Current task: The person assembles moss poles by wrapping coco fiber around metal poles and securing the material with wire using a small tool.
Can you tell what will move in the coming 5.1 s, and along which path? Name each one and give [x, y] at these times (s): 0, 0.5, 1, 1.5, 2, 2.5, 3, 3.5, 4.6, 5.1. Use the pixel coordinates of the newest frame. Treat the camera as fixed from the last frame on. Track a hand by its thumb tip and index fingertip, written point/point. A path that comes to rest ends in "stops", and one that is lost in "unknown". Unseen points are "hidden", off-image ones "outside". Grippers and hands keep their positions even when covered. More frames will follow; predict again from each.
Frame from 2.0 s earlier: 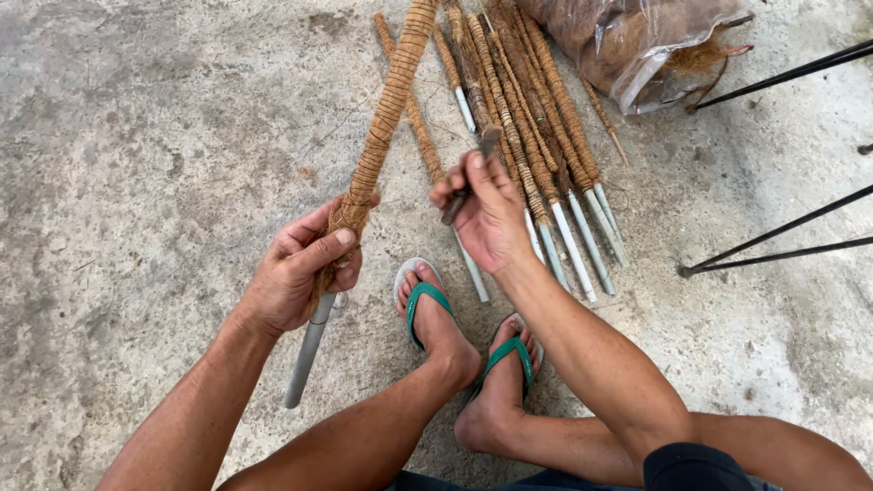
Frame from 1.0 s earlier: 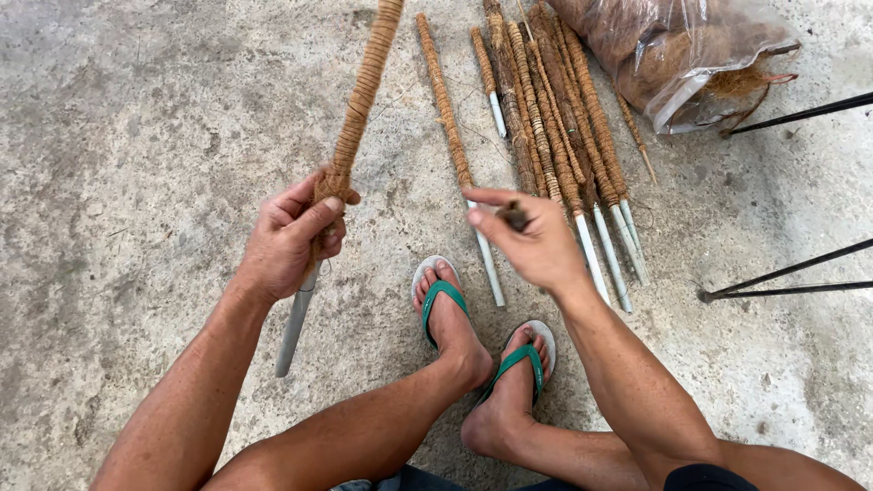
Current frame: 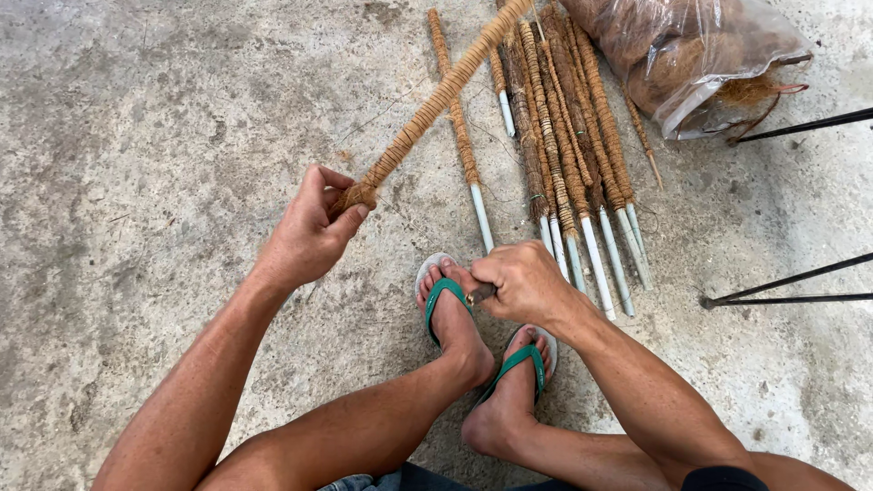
coco fiber wrapped gray pole: [382, 169] [446, 217] [474, 256] [495, 289] [498, 290] [488, 284] [468, 289] [466, 292] [472, 294] [473, 294]
small dark wire-winding tool: [484, 292] [504, 271] [530, 242] [495, 233] [500, 195] [529, 198] [600, 177] [591, 176] [563, 175] [535, 187]
left hand: [363, 208]/[349, 189] [406, 242]/[392, 233] [427, 280]/[426, 267] [449, 308]/[457, 293] [442, 307]/[473, 277] [433, 297]/[463, 272] [409, 299]/[436, 274] [407, 301]/[431, 278] [412, 305]/[442, 281] [416, 304]/[446, 279]
right hand: [472, 284]/[487, 287] [477, 292]/[507, 297] [497, 224]/[542, 226] [485, 253]/[498, 250] [481, 222]/[480, 208] [531, 192]/[503, 176] [597, 156]/[565, 149] [584, 163]/[565, 157] [547, 184]/[559, 161] [528, 205]/[527, 170]

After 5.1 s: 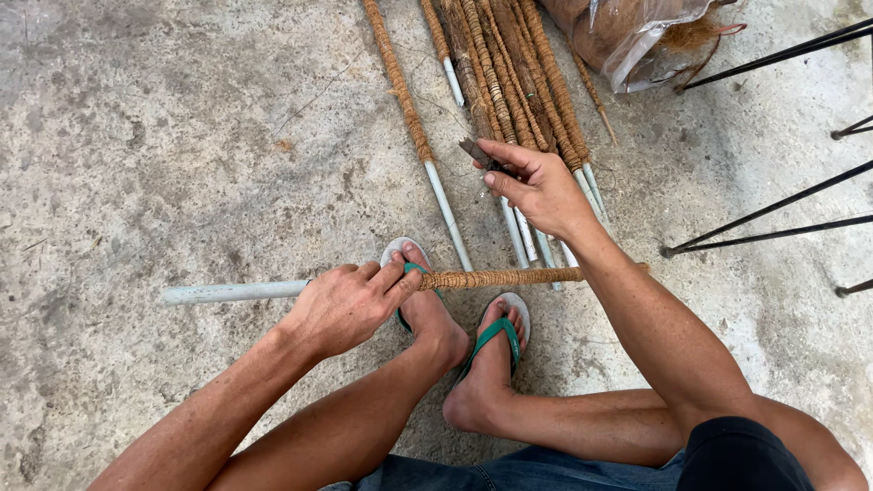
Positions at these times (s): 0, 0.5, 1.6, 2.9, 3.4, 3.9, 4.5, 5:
coco fiber wrapped gray pole: [441, 281] [441, 279] [435, 262] [338, 179] [319, 173] [346, 194] [389, 222] [378, 214]
small dark wire-winding tool: [491, 162] [460, 193] [423, 233] [458, 181] [470, 192] [443, 243] [425, 234] [443, 237]
left hand: [383, 299]/[410, 270] [387, 297]/[413, 268] [387, 286]/[407, 252] [329, 229]/[344, 195] [316, 223]/[334, 212] [326, 240]/[336, 214] [349, 269]/[359, 248] [348, 258]/[353, 237]
right hand: [486, 182]/[480, 145] [475, 206]/[453, 180] [438, 258]/[430, 208] [472, 162]/[455, 157] [431, 218]/[425, 197] [405, 248]/[440, 269] [392, 238]/[402, 262] [399, 240]/[426, 263]

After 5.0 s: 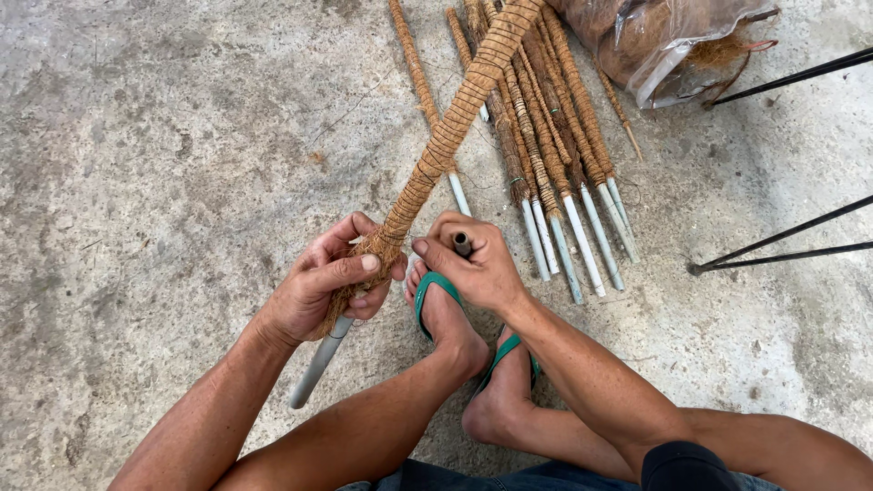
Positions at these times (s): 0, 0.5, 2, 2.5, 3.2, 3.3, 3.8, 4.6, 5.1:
coco fiber wrapped gray pole: [400, 220] [404, 221] [417, 232] [423, 235] [419, 232] [416, 228] [407, 223] [415, 227] [423, 232]
small dark wire-winding tool: [462, 244] [484, 251] [466, 242] [449, 242] [449, 248] [454, 245] [474, 262] [460, 275] [454, 291]
left hand: [370, 260]/[375, 241] [372, 262]/[377, 243] [382, 271]/[388, 252] [388, 277]/[393, 255] [382, 272]/[403, 233] [379, 271]/[399, 233] [374, 265]/[391, 230] [387, 265]/[402, 232] [396, 270]/[409, 234]
right hand: [420, 246]/[445, 269] [431, 244]/[450, 247] [431, 248]/[427, 243] [426, 255]/[429, 267] [431, 260]/[424, 259] [433, 257]/[422, 252] [421, 266]/[427, 252] [416, 270]/[418, 263] [416, 289]/[416, 285]

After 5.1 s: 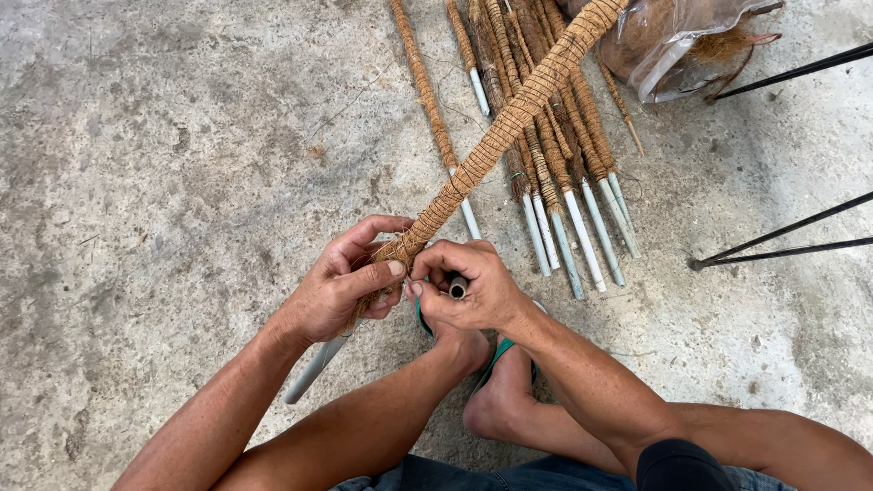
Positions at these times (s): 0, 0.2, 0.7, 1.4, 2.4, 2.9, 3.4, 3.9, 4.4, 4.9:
coco fiber wrapped gray pole: [426, 226] [421, 221] [420, 222] [412, 217] [398, 210] [396, 208] [399, 213] [415, 210] [439, 231] [445, 250]
small dark wire-winding tool: [457, 286] [453, 288] [452, 289] [447, 302] [461, 271] [469, 275] [470, 280] [456, 300] [434, 240] [432, 217]
left hand: [398, 265]/[411, 229] [394, 259]/[406, 226] [395, 259]/[409, 227] [397, 259]/[399, 235] [383, 263]/[381, 228] [383, 259]/[375, 229] [385, 255]/[373, 226] [390, 256]/[376, 228] [393, 265]/[389, 256] [398, 277]/[404, 249]
right hand: [419, 284]/[418, 280] [412, 284]/[416, 275] [410, 289]/[410, 281] [405, 284]/[404, 272] [429, 254]/[459, 277] [435, 255]/[464, 278] [439, 259]/[475, 279] [441, 284]/[459, 278] [428, 253]/[441, 229] [420, 242]/[446, 236]

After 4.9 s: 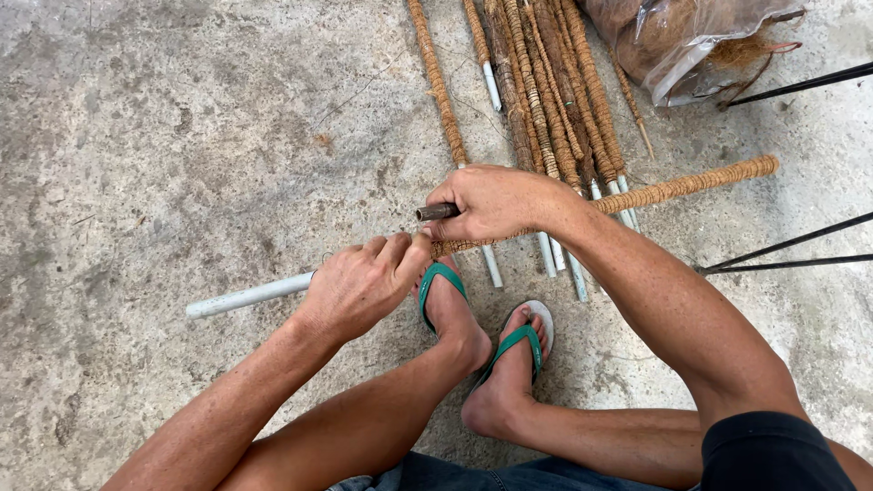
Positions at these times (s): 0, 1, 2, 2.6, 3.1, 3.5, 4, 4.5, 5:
coco fiber wrapped gray pole: [453, 245] [462, 255] [463, 294] [464, 296] [461, 286] [461, 283] [461, 275] [467, 275] [464, 260]
small dark wire-winding tool: [442, 211] [419, 196] [457, 196] [459, 209] [463, 208] [466, 225] [449, 226] [452, 243] [440, 240]
left hand: [404, 270]/[412, 243] [409, 278]/[424, 261] [416, 304]/[430, 296] [415, 306]/[426, 298] [415, 298]/[428, 290] [413, 295]/[429, 285] [412, 289]/[426, 279] [413, 286]/[426, 278] [419, 282]/[421, 268]
right hand: [429, 236]/[455, 231] [423, 213]/[402, 184] [455, 216]/[438, 193] [463, 220]/[449, 207] [471, 223]/[460, 204] [465, 252]/[454, 219] [462, 230]/[447, 217] [463, 227]/[440, 212] [456, 239]/[459, 199]

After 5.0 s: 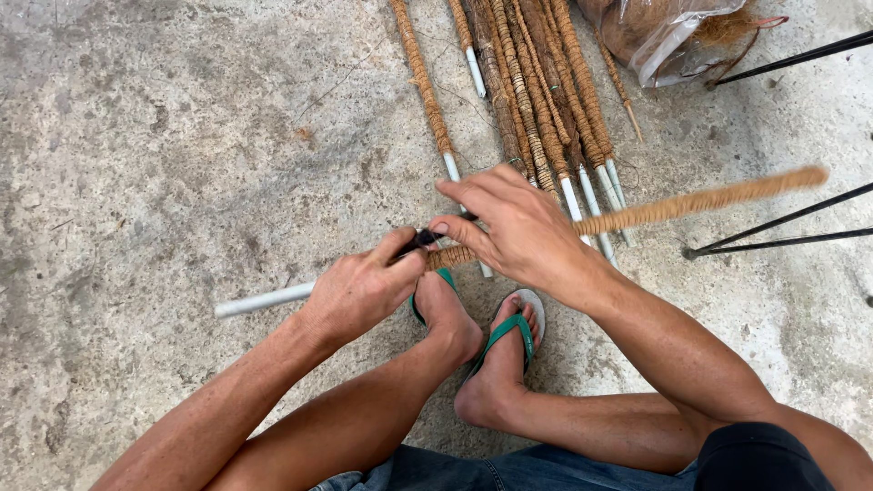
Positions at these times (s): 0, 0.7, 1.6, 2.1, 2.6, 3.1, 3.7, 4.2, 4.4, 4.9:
coco fiber wrapped gray pole: [453, 255] [421, 228] [383, 201] [374, 196] [384, 196] [388, 179] [461, 234] [485, 145] [477, 144] [473, 148]
small dark wire-winding tool: [427, 236] [421, 182] [430, 194] [456, 224] [463, 233] [477, 211] [577, 294] [574, 198] [542, 175] [503, 186]
left hand: [409, 279]/[410, 265] [410, 267]/[406, 243] [382, 245]/[369, 223] [375, 239]/[358, 217] [381, 235]/[369, 216] [392, 214]/[371, 183] [467, 286]/[454, 247] [484, 196]/[472, 170] [473, 185]/[461, 167] [444, 178]/[454, 168]
right hand: [442, 234]/[444, 193] [464, 206]/[435, 197] [441, 186]/[422, 197] [426, 211]/[441, 252] [432, 220]/[439, 261] [466, 193]/[462, 227] [564, 266]/[563, 307] [553, 185]/[557, 228] [522, 165]/[529, 203] [490, 183]/[494, 197]

